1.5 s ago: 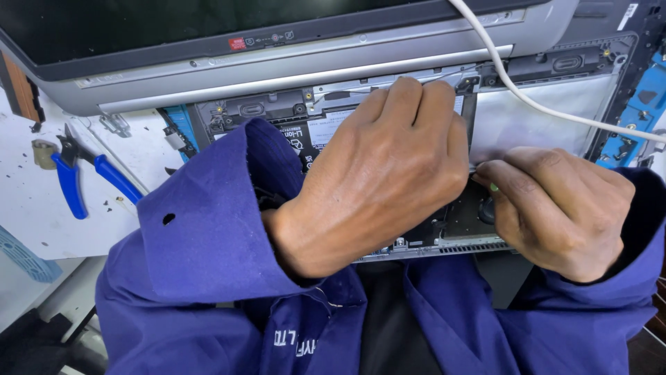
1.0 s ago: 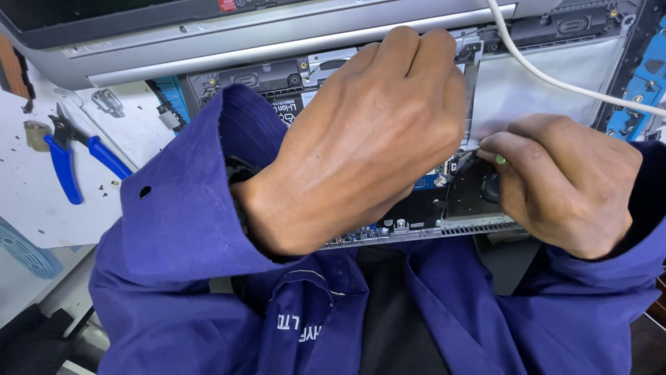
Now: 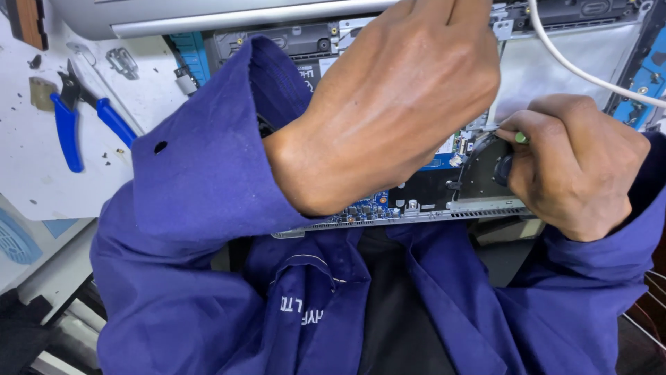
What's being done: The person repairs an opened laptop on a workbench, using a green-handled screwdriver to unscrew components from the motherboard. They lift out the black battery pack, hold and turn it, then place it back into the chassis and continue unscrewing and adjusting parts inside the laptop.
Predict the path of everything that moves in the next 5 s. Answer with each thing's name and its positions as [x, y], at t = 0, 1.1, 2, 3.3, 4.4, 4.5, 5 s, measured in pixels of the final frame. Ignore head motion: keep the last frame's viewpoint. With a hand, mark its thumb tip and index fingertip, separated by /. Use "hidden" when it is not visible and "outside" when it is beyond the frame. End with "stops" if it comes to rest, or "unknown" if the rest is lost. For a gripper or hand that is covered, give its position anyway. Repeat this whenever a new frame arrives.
green-handled screwdriver: [519, 138] [521, 136] [517, 136] [520, 140] [528, 139] [528, 139] [536, 70]
left hand: [420, 59]/[441, 84] [417, 68]/[452, 89] [414, 55]/[455, 79] [453, 46]/[468, 70] [431, 64]/[457, 86] [418, 72]/[459, 83] [406, 64]/[451, 82]
right hand: [533, 122]/[513, 118] [538, 118]/[516, 117] [534, 118]/[514, 116] [531, 117]/[516, 117] [524, 115]/[508, 101] [529, 112]/[519, 91] [548, 35]/[533, 21]

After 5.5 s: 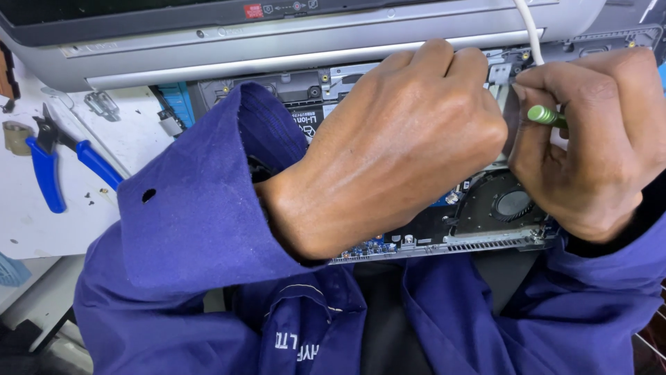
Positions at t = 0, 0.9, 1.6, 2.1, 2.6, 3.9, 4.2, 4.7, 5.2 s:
green-handled screwdriver: [549, 117] [504, 202] [539, 201] [490, 195] [487, 195] hidden hidden [527, 217] outside
left hand: [435, 98]/[446, 139] [445, 110]/[454, 146] [447, 108]/[450, 140] [454, 140]/[502, 156] [449, 111]/[487, 88] [454, 122]/[533, 122] [475, 92]/[520, 83] [487, 89]/[521, 72] [539, 89]/[529, 85]
right hand: [553, 81]/[533, 73] [506, 190]/[488, 161] [513, 173]/[485, 169] [524, 170]/[466, 152] [513, 171]/[463, 152] [527, 139]/[486, 111] [530, 142]/[485, 108] [526, 187]/[498, 168] outside

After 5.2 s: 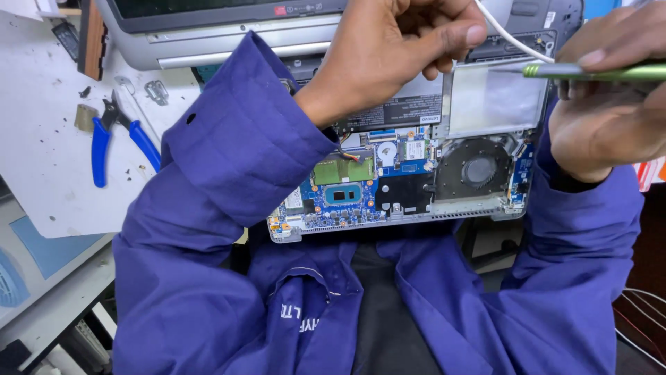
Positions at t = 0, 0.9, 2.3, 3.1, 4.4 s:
green-handled screwdriver: [588, 72] [576, 59] [575, 49] [562, 33] [529, 36]
left hand: [483, 30]/[479, 34] [488, 18]/[488, 25] [486, 35]/[503, 26] [468, 26]/[453, 46] [444, 103]/[463, 58]
right hand: outside/[592, 62] [627, 94]/[578, 62] [578, 64]/[573, 38] [572, 26]/[544, 45] [494, 29]/[535, 9]

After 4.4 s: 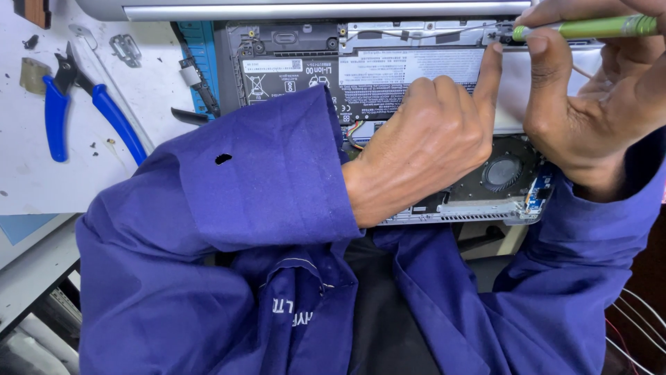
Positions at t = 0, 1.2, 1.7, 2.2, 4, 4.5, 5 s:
green-handled screwdriver: [588, 29] [577, 15] [574, 18] [652, 42] [619, 69] [622, 69] [617, 88]
left hand: [464, 97]/[494, 46] [466, 102]/[491, 47] [463, 99]/[490, 45] [451, 73]/[488, 75] [498, 4]/[534, 23] [529, 11]/[523, 30] [530, 29]/[551, 21]
right hand: [542, 15]/outside outside/[547, 31] [539, 1]/[536, 44] outside/[646, 44] outside/[621, 53] outside/[623, 46] [595, 112]/[602, 100]

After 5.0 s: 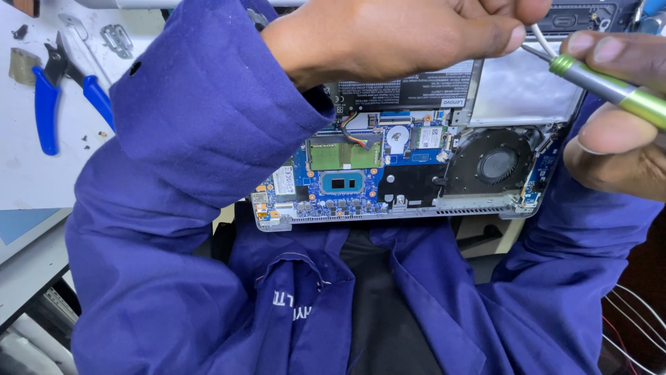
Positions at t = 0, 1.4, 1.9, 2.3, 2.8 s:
green-handled screwdriver: [609, 89] [537, 143] [539, 142] [530, 135] [518, 137]
left hand: [524, 31]/[545, 23] [479, 88]/[476, 74] [473, 86]/[480, 74] [456, 74]/[463, 81] [477, 85]/[499, 85]
right hand: [588, 112]/[594, 100] [519, 144]/[509, 135] [518, 144]/[495, 124] [514, 143]/[494, 119] [513, 121]/[556, 111]

